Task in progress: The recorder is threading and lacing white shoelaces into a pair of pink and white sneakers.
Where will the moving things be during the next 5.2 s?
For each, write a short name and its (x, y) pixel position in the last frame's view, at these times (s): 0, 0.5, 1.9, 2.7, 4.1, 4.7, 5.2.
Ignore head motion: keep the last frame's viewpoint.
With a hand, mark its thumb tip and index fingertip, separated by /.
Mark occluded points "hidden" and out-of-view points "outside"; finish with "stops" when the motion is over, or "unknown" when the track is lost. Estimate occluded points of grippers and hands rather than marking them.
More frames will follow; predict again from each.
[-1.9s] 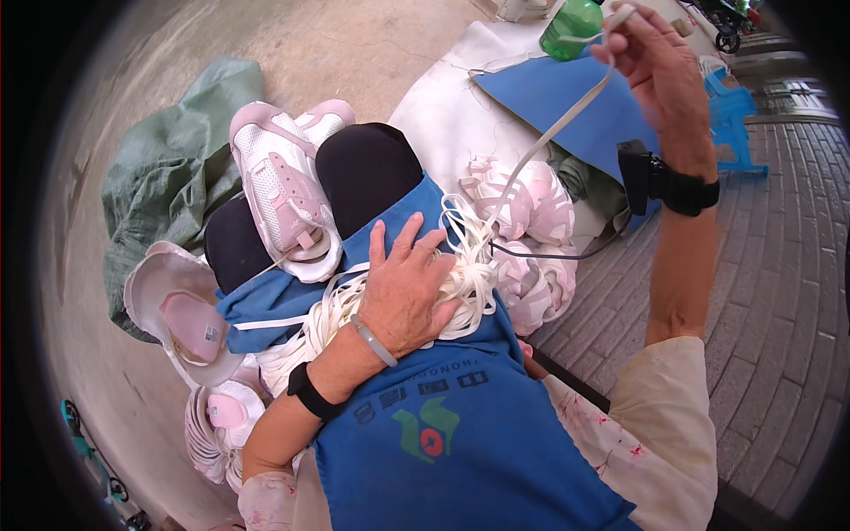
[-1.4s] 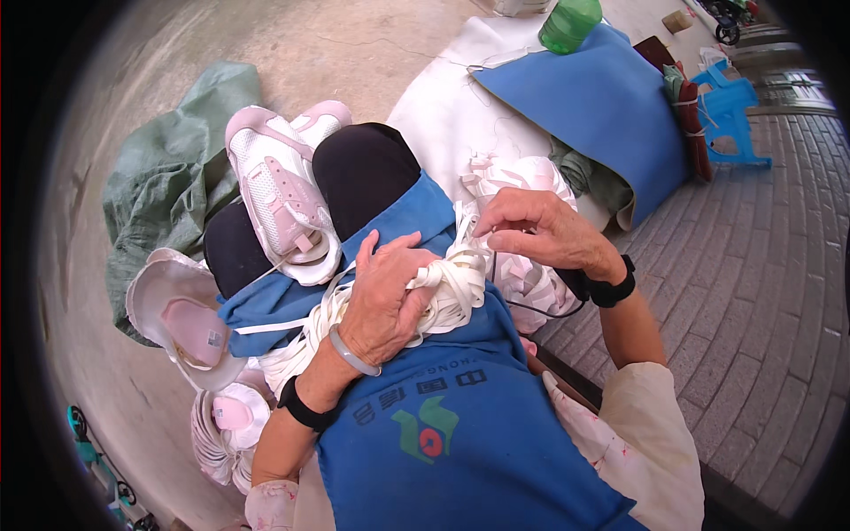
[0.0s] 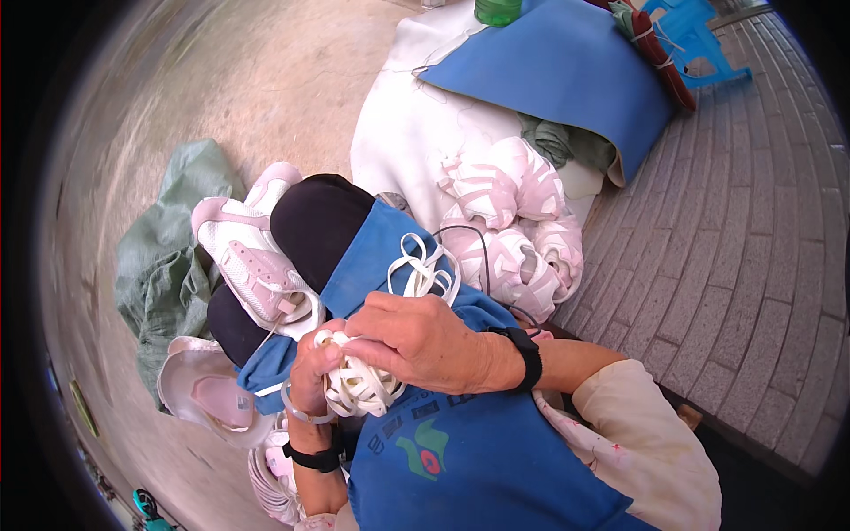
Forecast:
single white shoelace: (418, 265) (419, 247) (234, 325) (266, 297) (257, 338) (249, 341) (271, 328)
bundle of white shoelaces: (361, 376) (364, 365) (387, 355) stops
left hand: (329, 346)/(355, 340) (324, 330)/(346, 342) (213, 310)/(260, 256) (209, 310)/(216, 298) (271, 350)/(289, 343) (231, 337)/(248, 324) (276, 346)/(293, 335)
right hand: (354, 347)/(349, 331) (367, 314)/(392, 310) (265, 389)/(289, 372) (283, 251)/(299, 218) (244, 337)/(265, 336) (241, 328)/(251, 322) (233, 310)/(236, 315)

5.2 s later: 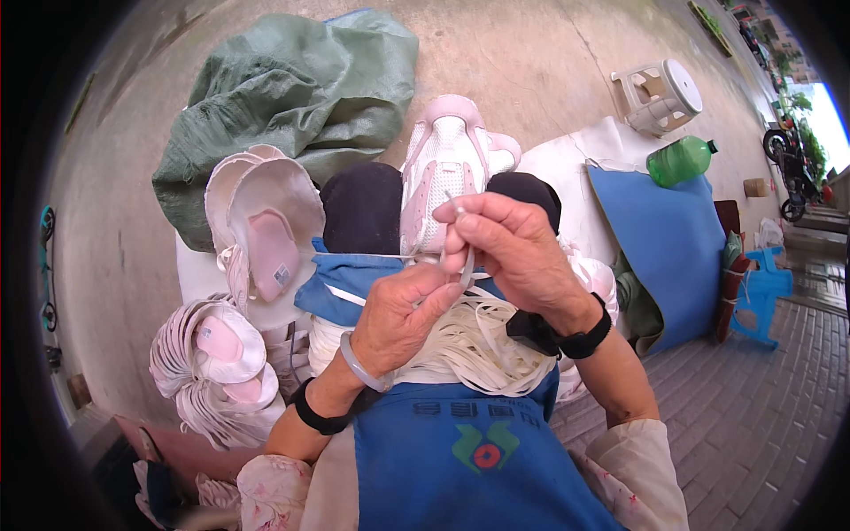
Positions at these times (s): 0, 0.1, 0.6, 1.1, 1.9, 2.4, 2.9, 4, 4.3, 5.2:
single white shoelace: (466, 265) (478, 267) (423, 271) (441, 259) (444, 259) (443, 261) (440, 263) (442, 264) (439, 261) (432, 261)
pink and white sneaker: (444, 173) (444, 173) (444, 173) (448, 191) stops
left hand: (446, 281)/(454, 282) (400, 276)/(421, 274) (78, 334)/(74, 303) (428, 180)/(425, 166) (445, 168)/(442, 161) (446, 166)/(440, 158) (433, 171)/(427, 156) (432, 167)/(431, 159) (405, 173)/(400, 168) (415, 196)/(417, 187)
right hand: (465, 222)/(442, 220) (566, 204)/(536, 208) (576, 184)/(565, 183) (474, 171)/(475, 171) (471, 164)/(475, 168) (469, 165)/(468, 165) (460, 169)/(455, 158) (464, 168)/(466, 162) (435, 170)/(435, 160) (423, 194)/(413, 193)

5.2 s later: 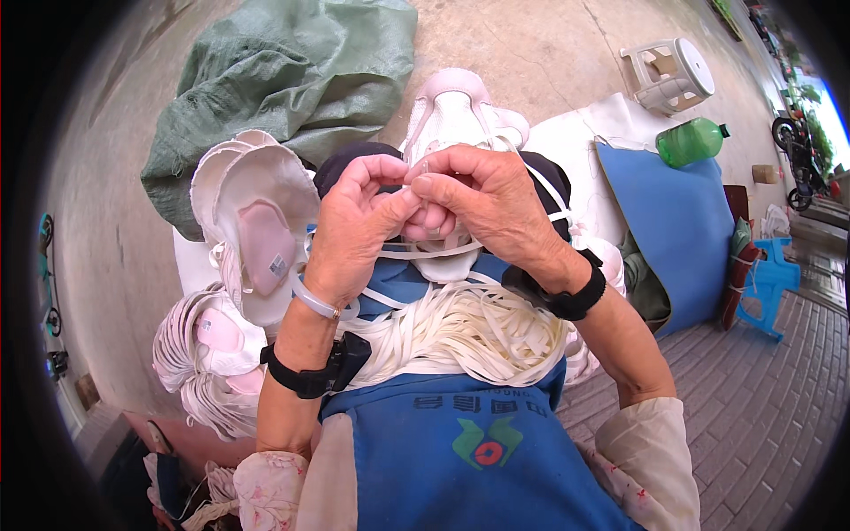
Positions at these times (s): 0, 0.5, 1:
single white shoelace: (432, 252) (329, 167) hidden
left hand: (411, 180)/(413, 169) (69, 262)/(78, 229) unknown
right hand: (419, 179)/(408, 176) (510, 172)/(502, 176) (500, 167)/(494, 157)

